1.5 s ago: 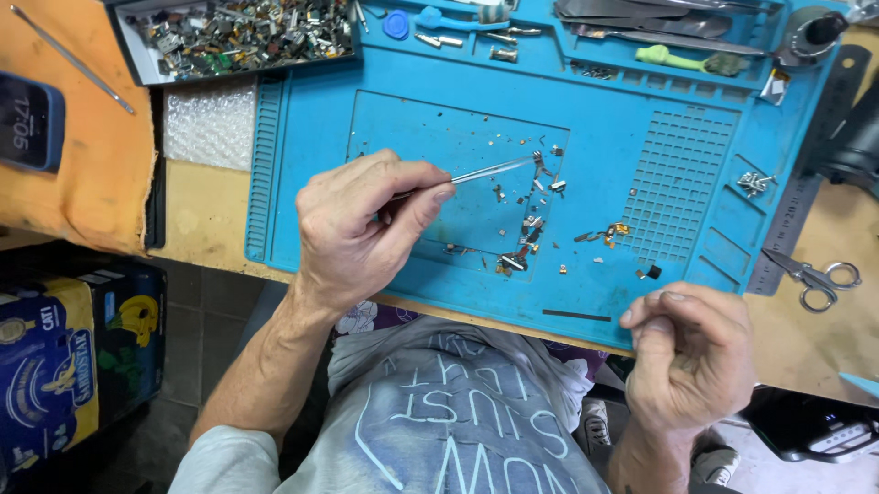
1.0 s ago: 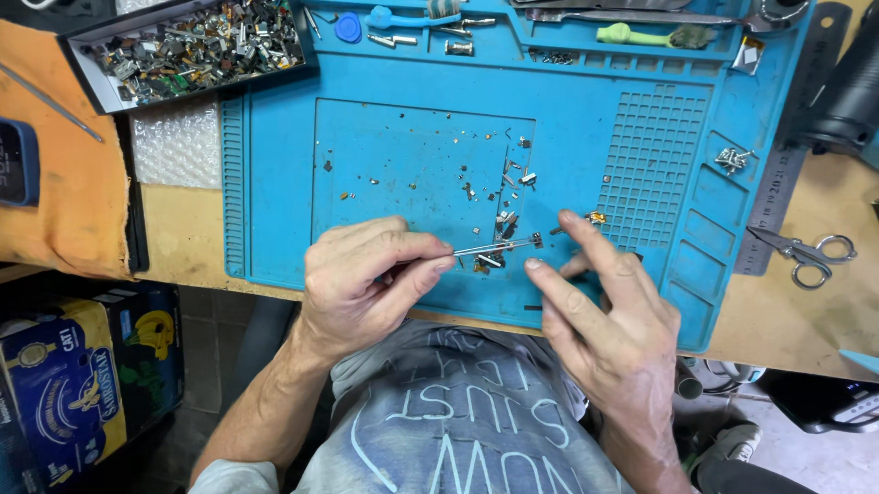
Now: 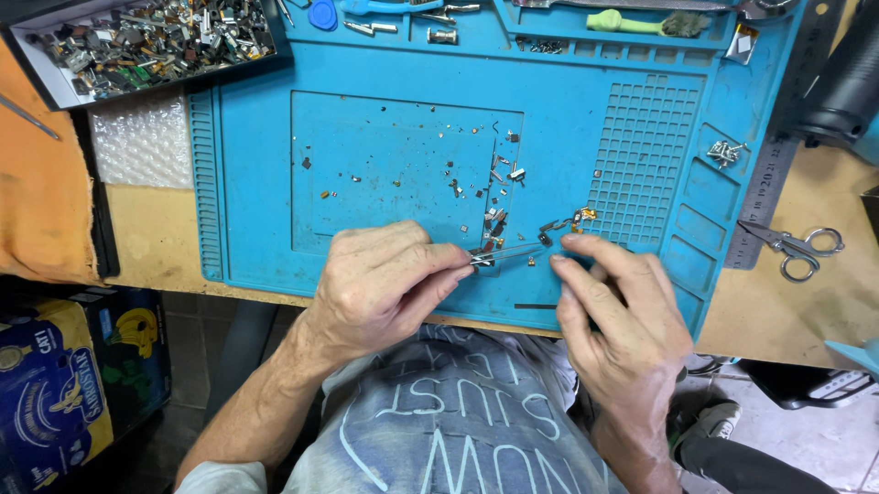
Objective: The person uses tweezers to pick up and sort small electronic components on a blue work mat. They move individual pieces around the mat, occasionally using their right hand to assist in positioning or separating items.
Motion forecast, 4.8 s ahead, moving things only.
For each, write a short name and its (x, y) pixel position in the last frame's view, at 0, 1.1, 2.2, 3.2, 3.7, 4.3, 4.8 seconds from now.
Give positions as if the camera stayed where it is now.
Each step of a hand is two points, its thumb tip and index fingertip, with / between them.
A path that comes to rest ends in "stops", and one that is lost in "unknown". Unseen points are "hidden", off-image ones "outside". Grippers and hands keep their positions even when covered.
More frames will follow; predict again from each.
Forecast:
metal tweezers: (475, 257) (478, 252) (486, 85) (303, 239) (214, 238) (232, 231) (264, 242)
small dark electronic component: (545, 240) (545, 239) (540, 236) (500, 216) (337, 150) (382, 219) (411, 264)
left hand: (469, 266)/(463, 259) (474, 259)/(469, 251) (477, 79)/(473, 89) (301, 245)/(290, 238) (200, 255)/(210, 239) (215, 248)/(219, 233) (245, 252)/(240, 244)
right hand: (572, 270)/(554, 262) (566, 260)/(547, 253) (549, 262)/(545, 250) (473, 211)/(491, 230) (304, 156)/(305, 153) (356, 186)/(356, 184) (392, 264)/(403, 260)

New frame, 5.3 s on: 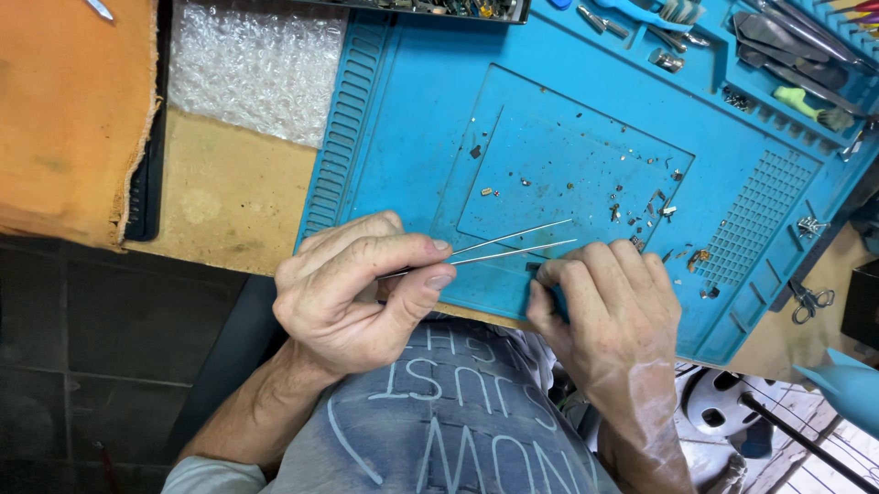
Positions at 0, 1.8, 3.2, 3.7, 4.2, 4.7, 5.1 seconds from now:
metal tweezers: (470, 254) (467, 289) (261, 46) (230, 56) (493, 281) (511, 279) (526, 292)
left hand: (450, 262)/(435, 247) (461, 294)/(448, 289) (261, 70)/(237, 57) (234, 75)/(213, 65) (481, 294)/(473, 282) (506, 284)/(493, 269) (518, 291)/(498, 289)
right hand: (552, 260)/(555, 286) (582, 66)/(604, 38) (643, 297)/(649, 297) (649, 295)/(651, 292) (654, 303)/(654, 298) stops

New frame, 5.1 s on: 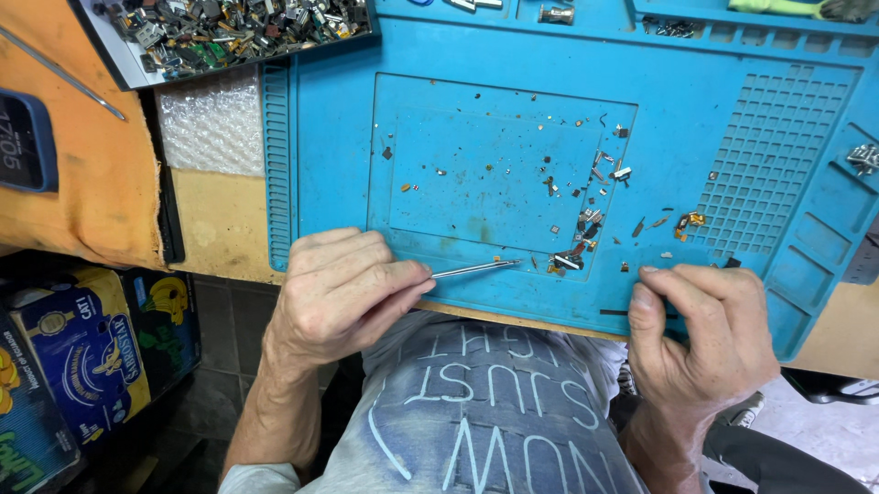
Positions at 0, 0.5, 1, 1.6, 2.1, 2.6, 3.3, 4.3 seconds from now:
metal tweezers: (446, 274) (163, 93) (425, 276) (422, 270) (286, 138) (478, 246) (116, 6) (400, 267)
left hand: (434, 274)/(417, 274) (147, 105)/(142, 111) (419, 284)/(406, 274) (410, 272)/(399, 267) (274, 173)/(266, 169) (471, 237)/(464, 227) (95, 13)/(96, 28) (389, 273)/(382, 261)
right hand: (647, 274)/(649, 272) (647, 271)/(650, 272) (644, 271)/(645, 269) (646, 270)/(648, 270) (641, 270)/(646, 267) (645, 268)/(648, 268) (594, 273)/(602, 257) (576, 261)/(590, 261)

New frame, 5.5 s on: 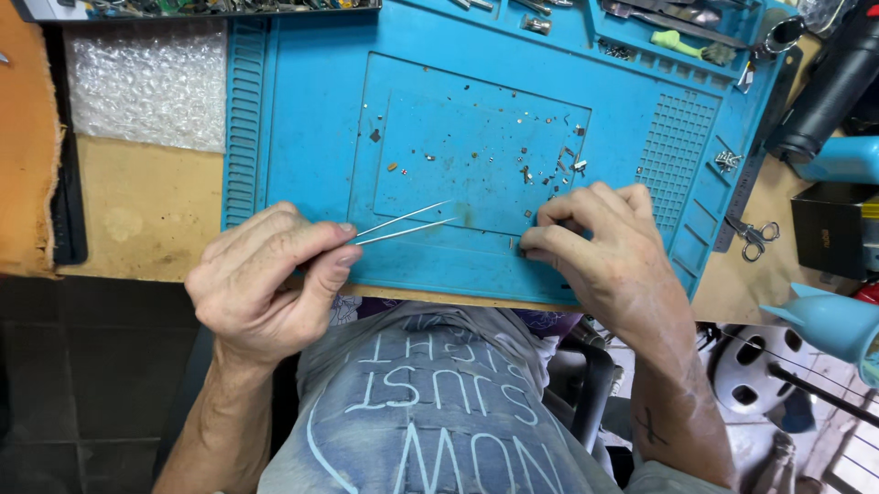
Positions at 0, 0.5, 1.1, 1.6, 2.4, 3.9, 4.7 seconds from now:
metal tweezers: (371, 235) (402, 247) (480, 277) (468, 272) (423, 265) (397, 250) (510, 246)
left hand: (354, 246)/(344, 234) (390, 255)/(381, 249) (471, 283)/(461, 279) (460, 279)/(444, 278) (406, 273)/(394, 271) (386, 259)/(377, 254) (501, 253)/(494, 249)
right hand: (527, 239)/(525, 244) (543, 244)/(533, 254) (665, 392)/(673, 393) (697, 312)/(697, 327) (630, 341)/(627, 339) (633, 213)/(634, 217) (612, 228)/(614, 231)

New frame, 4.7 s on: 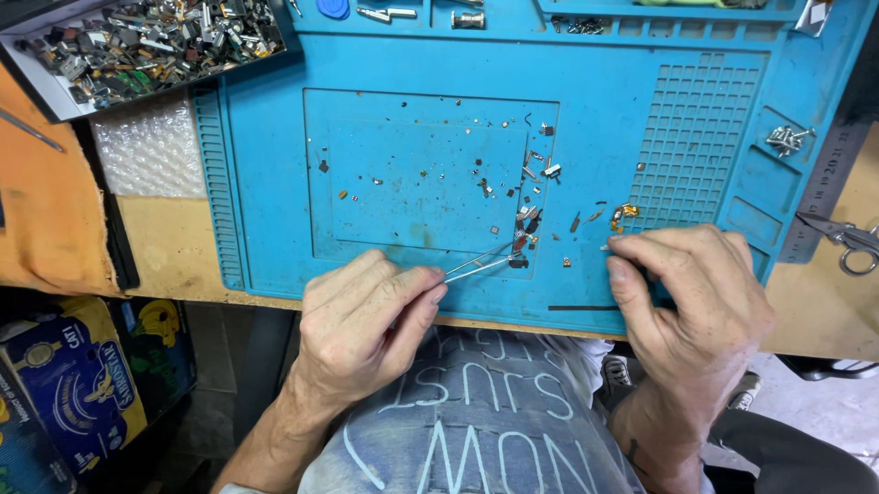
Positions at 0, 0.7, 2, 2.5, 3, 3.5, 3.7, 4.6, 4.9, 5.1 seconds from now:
metal tweezers: (453, 274) (417, 248) (328, 245) (456, 250) (462, 278) (481, 287) (500, 284) (116, 152) (171, 136) (431, 261)
small copper and silver flex piece: (523, 220) (494, 225) hidden hidden hidden hidden hidden hidden hidden hidden
left hand: (441, 283)/(436, 277) (397, 251)/(394, 249) (305, 261)/(304, 251) (442, 261)/(442, 255) (449, 285)/(448, 277) (472, 293)/(461, 283) (490, 293)/(482, 280) (98, 175)/(103, 174) (174, 187)/(169, 181) (413, 270)/(405, 257)
right hand: (611, 240)/(615, 243) (595, 247)/(603, 246) (582, 236)/(594, 240) (587, 233)/(592, 240) (586, 239)/(599, 249) (609, 236)/(619, 238) (612, 236)/(622, 241) (563, 268)/(575, 271) (565, 255)/(578, 262) (571, 260)/(585, 266)

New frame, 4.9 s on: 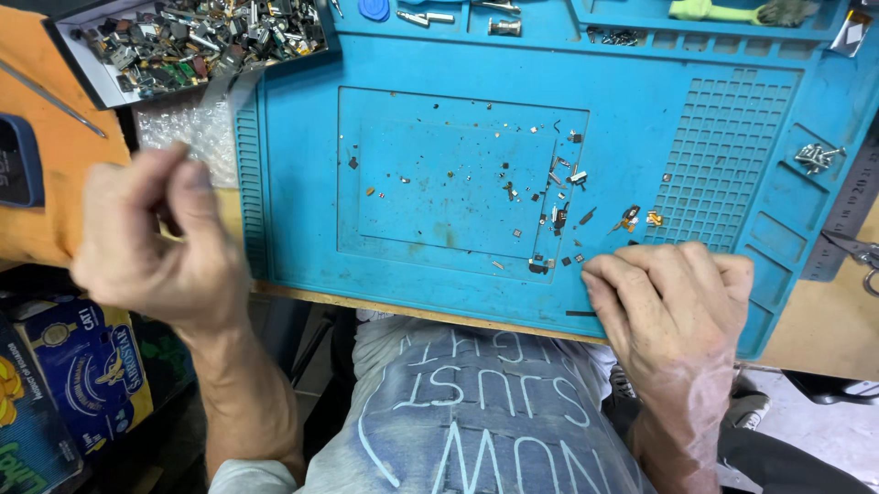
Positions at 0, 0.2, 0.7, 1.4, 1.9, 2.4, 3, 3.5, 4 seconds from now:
metal tweezers: (206, 117) (451, 253) (481, 249) (262, 178) (117, 162) (446, 250) (481, 236) (481, 240) (131, 102)
left hand: (206, 167)/(201, 161) (433, 261)/(425, 248) (468, 259)/(462, 250) (242, 189)/(249, 193) (113, 176)/(118, 165) (434, 256)/(430, 246) (468, 245)/(462, 237) (466, 250)/(461, 242) (108, 123)/(113, 120)
right hand: (583, 256)/(595, 264) (588, 262)/(602, 268) (597, 275)/(607, 278) (606, 275)/(617, 277) (360, 27)/(309, 15) (685, 216)/(680, 219) (687, 221)/(688, 228) stops

